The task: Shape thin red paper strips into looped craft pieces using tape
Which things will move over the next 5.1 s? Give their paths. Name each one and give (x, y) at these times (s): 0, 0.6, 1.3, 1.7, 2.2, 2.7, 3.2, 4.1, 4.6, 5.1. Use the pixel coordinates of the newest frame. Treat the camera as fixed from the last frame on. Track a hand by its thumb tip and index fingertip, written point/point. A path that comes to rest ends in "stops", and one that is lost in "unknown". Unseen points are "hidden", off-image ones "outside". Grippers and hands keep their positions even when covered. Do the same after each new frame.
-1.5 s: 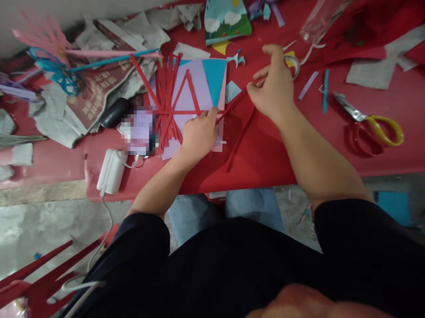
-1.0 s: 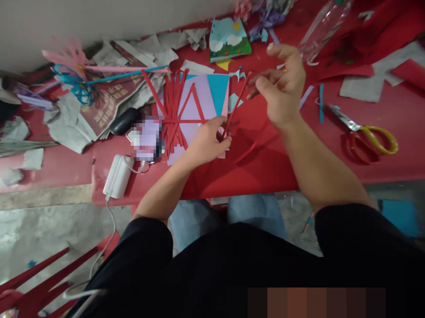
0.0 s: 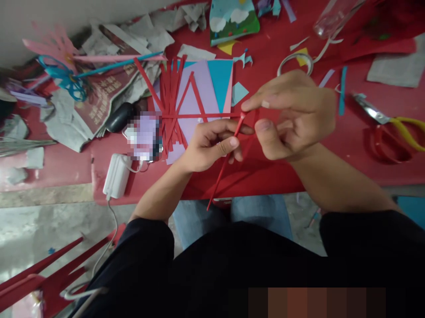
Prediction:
thin red paper stick with attached strip: (226, 161) (224, 159) (224, 162) (221, 158) (219, 158) (218, 160) (216, 159) stops
left hand: (237, 141)/(252, 136) (233, 137)/(237, 102) (235, 129)/(230, 96) (236, 127)/(226, 90) (237, 134)/(231, 97) (238, 138)/(235, 100) (237, 135)/(232, 95) (233, 138)/(231, 100) (232, 143)/(235, 113) (235, 146)/(239, 115)
right hand: (256, 128)/(258, 103) (261, 117)/(261, 91) (257, 125)/(249, 99) (252, 122)/(245, 95) (254, 115)/(241, 106) (254, 120)/(241, 116) (250, 119)/(239, 113) (244, 117)/(239, 116) (248, 120)/(243, 116) (248, 124)/(243, 125)

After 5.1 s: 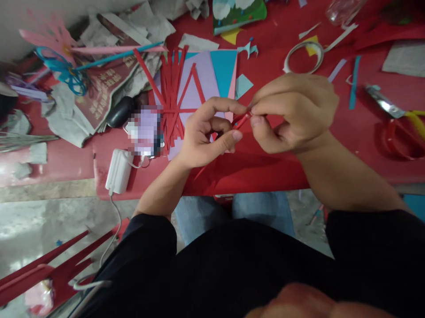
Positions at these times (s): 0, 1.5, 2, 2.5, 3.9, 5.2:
thin red paper stick with attached strip: (216, 155) (214, 162) (212, 160) (216, 160) (217, 161) (223, 174)
flat red paper strip: (194, 110) (194, 110) (194, 110) (194, 110) (194, 110) (204, 110)
left hand: (239, 140)/(244, 107) (241, 145)/(242, 125) (235, 137)/(234, 121) (234, 138)/(233, 104) (229, 137)/(229, 102) (269, 151)/(250, 138)
right hand: (254, 117)/(249, 118) (243, 126)/(248, 129) (253, 110)/(251, 112) (252, 124)/(245, 124) (247, 128)/(236, 117) (238, 105)/(237, 98)

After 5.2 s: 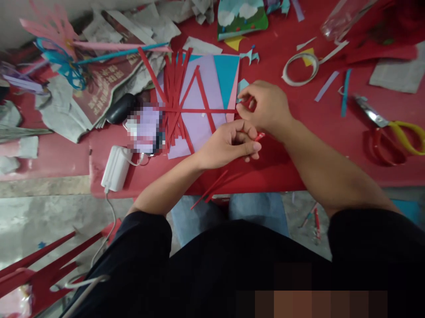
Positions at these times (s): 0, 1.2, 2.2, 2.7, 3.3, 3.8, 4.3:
thin red paper stick with attached strip: (224, 173) (221, 168) (228, 167) (224, 163) (233, 177) stops
flat red paper strip: (206, 110) (342, 123) (286, 168) (298, 169) (322, 172) (312, 173) (274, 226)
left hand: (270, 151)/(252, 139) (244, 121)/(237, 128) (255, 148)/(238, 140) (243, 144)/(237, 134) (253, 191)/(246, 162) (242, 193)/(239, 167) (245, 179)/(243, 156)
right hand: (239, 107)/(239, 101) (364, 92)/(357, 95) (251, 129)/(256, 109) unknown

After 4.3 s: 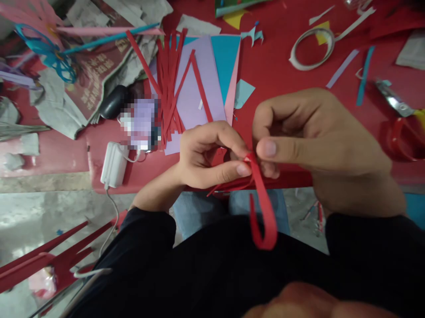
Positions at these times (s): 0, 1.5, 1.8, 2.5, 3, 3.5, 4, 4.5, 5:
thin red paper stick with attached strip: (228, 177) (220, 170) (222, 169) (231, 167) (226, 165) (227, 160) (230, 163) (252, 177) (259, 175)
flat red paper strip: (269, 237) (167, 195) (177, 195) (187, 206) (179, 189) (198, 168) (219, 164) (231, 162) (229, 166)
left hand: (240, 180)/(239, 155) (244, 155)/(239, 143) (240, 155)/(238, 142) (246, 138)/(236, 139) (232, 128)/(226, 125) (220, 103)/(219, 104) (215, 86)/(208, 91) (210, 92)/(200, 95) (204, 100)/(197, 68)
right hand: (242, 144)/(268, 154) (247, 135)/(233, 141) (230, 139)/(234, 139) (244, 143)/(253, 136) (235, 130)/(244, 135) (213, 137)/(232, 141) (217, 133)/(230, 141) (227, 131)/(237, 140) (225, 122)/(237, 131)

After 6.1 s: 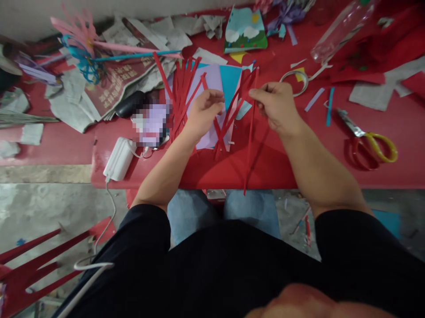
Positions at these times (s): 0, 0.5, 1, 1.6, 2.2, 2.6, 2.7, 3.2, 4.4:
thin red paper stick with attached strip: (251, 132) (243, 136) (239, 138) stops
flat red paper strip: (231, 113) (246, 120) (250, 93) stops
white tape roll: (294, 84) (294, 84) (290, 87) (247, 96) (255, 93) (256, 96) (256, 98) (260, 97) (296, 83)
small piece of tape: hidden hidden hidden hidden hidden hidden hidden (236, 115) (245, 104)
left hand: (221, 106)/(223, 99) (231, 117)/(235, 110) (229, 112)/(233, 109) (233, 111)/(235, 98) (234, 106)/(230, 93) (238, 117)/(231, 112) (237, 117)/(231, 113) (235, 108)/(233, 115) (237, 124)/(247, 101)
right hand: (245, 84)/(257, 101) (256, 91)/(257, 102) (288, 92)/(293, 86) (238, 117)/(238, 114) (236, 112)/(240, 113) (235, 117)/(238, 117) (235, 118)/(238, 119) (234, 118)/(240, 122) (244, 109)/(248, 109)

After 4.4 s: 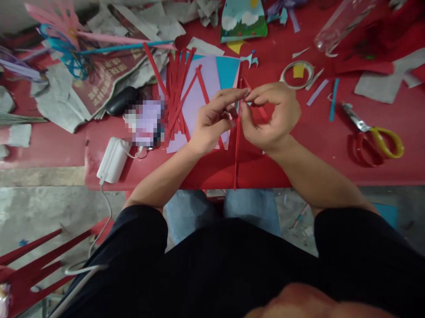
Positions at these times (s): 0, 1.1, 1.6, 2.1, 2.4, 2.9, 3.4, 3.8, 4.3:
small piece of tape: (244, 98) (252, 100) (252, 97) (231, 122) (238, 111) (226, 138) (247, 96) (240, 100) (243, 103)
left hand: (236, 121)/(246, 95) (239, 120)/(246, 106) (237, 120)/(244, 104) (227, 100)/(229, 86) (229, 104)/(231, 95) (223, 102)/(231, 89) (223, 107)/(232, 97) (231, 111)/(235, 105) (232, 117)/(240, 108)
right hand: (243, 104)/(247, 104) (244, 106)/(255, 108) (247, 107)/(263, 112) (230, 123)/(229, 123) (240, 109)/(245, 105) (221, 149)/(227, 128) (247, 102)/(247, 96) (242, 103)/(236, 104) (244, 107)/(240, 107)

